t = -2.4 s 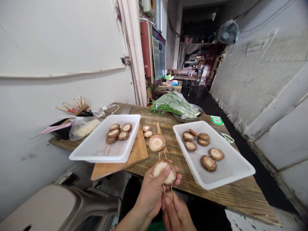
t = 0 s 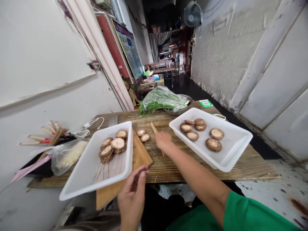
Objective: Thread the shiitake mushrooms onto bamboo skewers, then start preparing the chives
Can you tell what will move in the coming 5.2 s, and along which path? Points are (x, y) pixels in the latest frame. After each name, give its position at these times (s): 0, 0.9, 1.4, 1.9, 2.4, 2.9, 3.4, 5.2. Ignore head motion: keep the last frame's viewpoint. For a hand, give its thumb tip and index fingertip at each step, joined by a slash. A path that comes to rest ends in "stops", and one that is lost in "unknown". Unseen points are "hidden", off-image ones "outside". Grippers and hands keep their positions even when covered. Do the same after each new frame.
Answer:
large shiitake mushroom: (214, 144) (214, 144) (214, 144) (212, 143) (212, 142) (186, 130) (159, 143) (153, 146)
bamboo skewer: hidden hidden (247, 175) (271, 155) (268, 158) (250, 158) (219, 175) hidden
left hand: (145, 174)/(145, 169) (171, 153)/(170, 148) (235, 156)/(234, 161) (221, 150)/(225, 140) (222, 147)/(227, 138) (189, 123)/(198, 125) (150, 142)/(160, 141) (152, 146)/(153, 139)

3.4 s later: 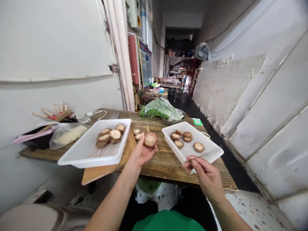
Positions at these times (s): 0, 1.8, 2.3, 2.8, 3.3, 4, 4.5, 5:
large shiitake mushroom: (151, 140) (146, 139) (146, 139) (148, 138) (150, 139) (155, 139) (151, 142) (156, 144)
bamboo skewer: (185, 159) hidden (168, 160) (169, 157) (169, 157) (169, 153) (165, 155) (169, 156)
left hand: (145, 134)/(153, 136) (147, 134)/(148, 130) (149, 136)/(150, 131) (151, 135)/(152, 130) (154, 136)/(155, 130) (160, 137)/(161, 132) (155, 136)/(156, 132) (161, 139)/(162, 135)

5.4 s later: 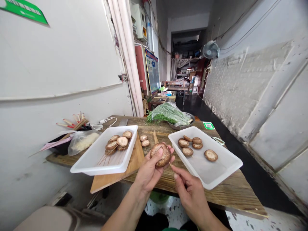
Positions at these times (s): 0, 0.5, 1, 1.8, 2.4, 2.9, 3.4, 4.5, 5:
large shiitake mushroom: (161, 155) (160, 157) (157, 154) (162, 158) (263, 174) (250, 175) (238, 175) (186, 186) (190, 187)
shiitake mushroom: (211, 155) (211, 155) (211, 155) (211, 155) (211, 155) hidden hidden (163, 150) (165, 150)
bamboo skewer: (173, 169) (173, 175) (173, 173) (171, 170) (267, 159) (250, 158) (232, 157) (180, 168) (184, 169)
left hand: (164, 150)/(165, 145) (163, 152)/(165, 148) (162, 150)/(163, 146) (165, 156)/(167, 152) (208, 143)/(209, 140) unknown
right hand: (175, 174)/(169, 167) (178, 186)/(170, 182) (178, 183)/(172, 181) (173, 175)/(168, 182) (272, 198)/(262, 192) (297, 202)/(292, 206) (261, 210)/(237, 202) (201, 200)/(195, 212) (206, 200)/(200, 212)

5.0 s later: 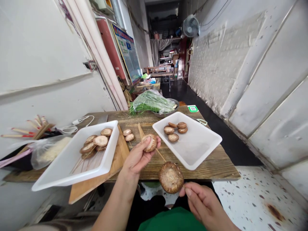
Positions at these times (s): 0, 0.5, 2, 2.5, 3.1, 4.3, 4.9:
large shiitake mushroom: (171, 178) (174, 179) (171, 179) (170, 183) (170, 171) (169, 165) (168, 174)
shiitake mushroom: (150, 143) (154, 144) (150, 148) (150, 152) (151, 149) (147, 150) (151, 147)
bamboo skewer: (165, 160) (168, 160) (162, 166) (162, 169) (161, 163) (160, 158) (159, 165)
left hand: (151, 139)/(154, 136) (156, 140)/(160, 137) (144, 141)/(151, 140) (147, 144)/(153, 140) (149, 144)/(151, 143) (143, 145)/(147, 143) (145, 144)/(149, 141)
right hand: (186, 188)/(182, 199) (189, 187)/(184, 200) (187, 193)/(183, 200) (184, 193)/(183, 204) (180, 188)/(175, 185) (175, 183)/(168, 185) (172, 191)/(168, 197)

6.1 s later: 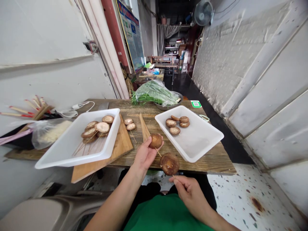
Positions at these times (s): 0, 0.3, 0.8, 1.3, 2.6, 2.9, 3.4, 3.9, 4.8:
large shiitake mushroom: (169, 164) (169, 164) (169, 163) (168, 162) (165, 160) (166, 162) (168, 167) (166, 161) (135, 161)
shiitake mushroom: (155, 141) (156, 141) (157, 142) (158, 144) (156, 142) (156, 143) (156, 147) (157, 143) (127, 145)
bamboo skewer: (161, 156) (161, 155) (161, 155) (161, 156) (166, 171) (168, 174) (170, 178) (168, 172) (142, 180)
left hand: (152, 137)/(154, 134) (152, 137)/(154, 134) (153, 138)/(156, 136) (155, 139)/(158, 138) (150, 138)/(156, 132) (148, 140)/(153, 132) (157, 145)/(157, 138) (150, 140)/(158, 137) (134, 160)/(133, 151)
right hand: (173, 179)/(168, 185) (173, 181)/(166, 185) (172, 179)/(166, 183) (171, 178)/(166, 182) (169, 176)/(165, 182) (169, 179)/(165, 186) (171, 185)/(166, 191) (169, 179)/(164, 184) (150, 163)/(147, 164)

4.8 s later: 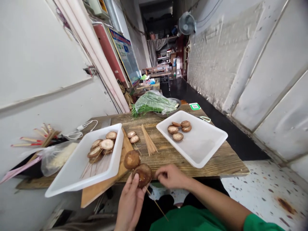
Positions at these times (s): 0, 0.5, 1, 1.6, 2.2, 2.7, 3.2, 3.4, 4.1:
large shiitake mushroom: (142, 175) (148, 175) (150, 164) (144, 163) (140, 164) (143, 158) (152, 153) (153, 153) (156, 154)
shiitake mushroom: (132, 160) (139, 159) (142, 151) (136, 151) (131, 152) (136, 145) (144, 141) (145, 141) (148, 140)
bamboo skewer: (151, 195) (158, 198) (158, 182) (150, 180) (145, 178) (149, 178) (158, 173) (159, 173) (162, 172)
bamboo skewer: hidden hidden (168, 151) (179, 145) (155, 141) (162, 174) (171, 172) stops
left hand: (141, 174)/(139, 165) (144, 173)/(143, 165) (148, 163)/(149, 158) (143, 162)/(142, 158) (139, 162)/(139, 157) (143, 154)/(145, 150) (151, 150)/(152, 145) (152, 149)/(153, 145) (156, 150)/(158, 145)

